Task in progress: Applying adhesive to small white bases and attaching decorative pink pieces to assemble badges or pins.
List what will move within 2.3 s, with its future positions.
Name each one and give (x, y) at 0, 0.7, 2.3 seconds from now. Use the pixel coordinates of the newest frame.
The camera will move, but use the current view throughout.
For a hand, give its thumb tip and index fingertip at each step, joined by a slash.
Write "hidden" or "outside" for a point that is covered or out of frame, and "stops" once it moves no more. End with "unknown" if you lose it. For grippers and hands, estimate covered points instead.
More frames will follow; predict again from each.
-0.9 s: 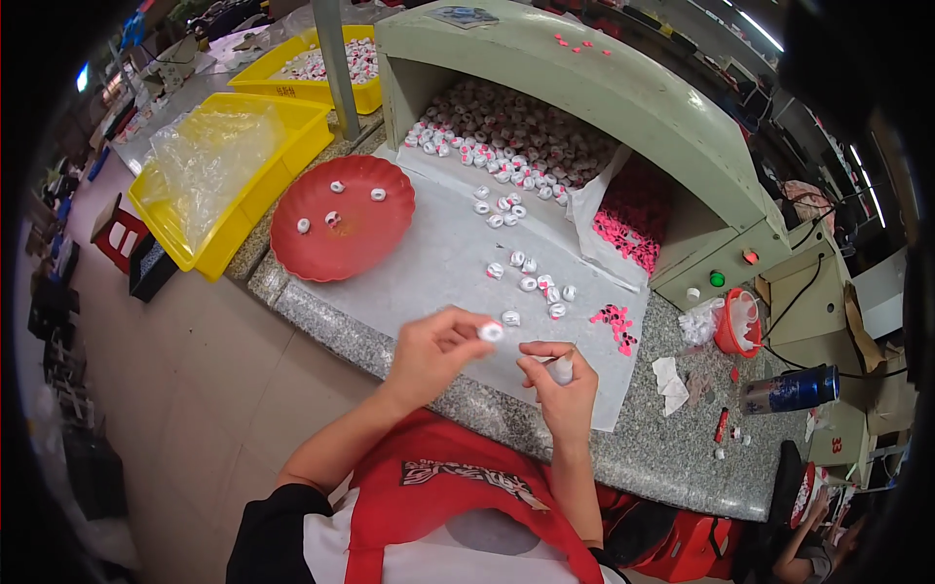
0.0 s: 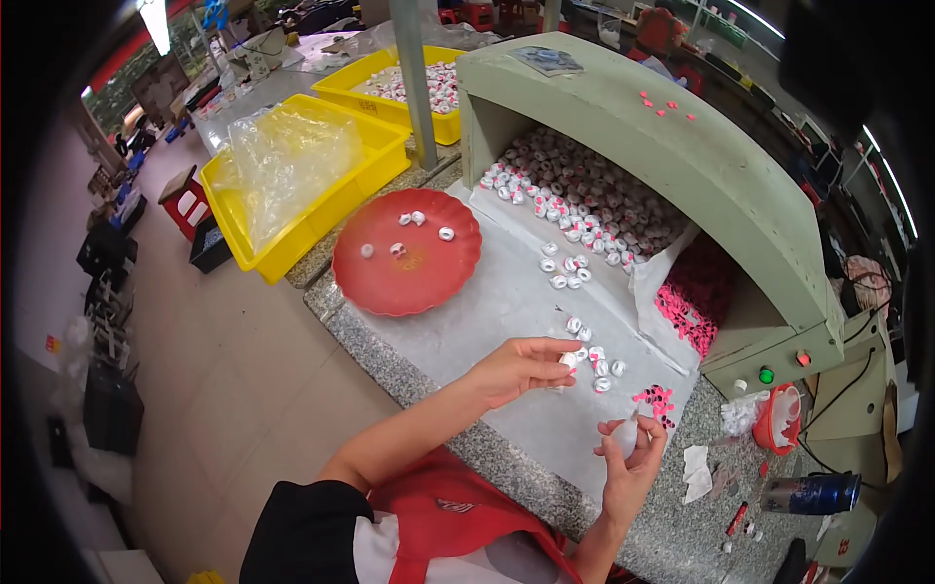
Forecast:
white badge base with pink bow: (568, 361) (591, 400) (589, 407)
translucent glue squeeze bottle: (625, 437) (626, 482) (632, 493)
left hand: (562, 370)/(573, 355) (584, 416)/(594, 386) (578, 423)/(590, 392)
right hand: (613, 437)/(639, 418) (613, 476)/(631, 459) (614, 482)/(633, 468)

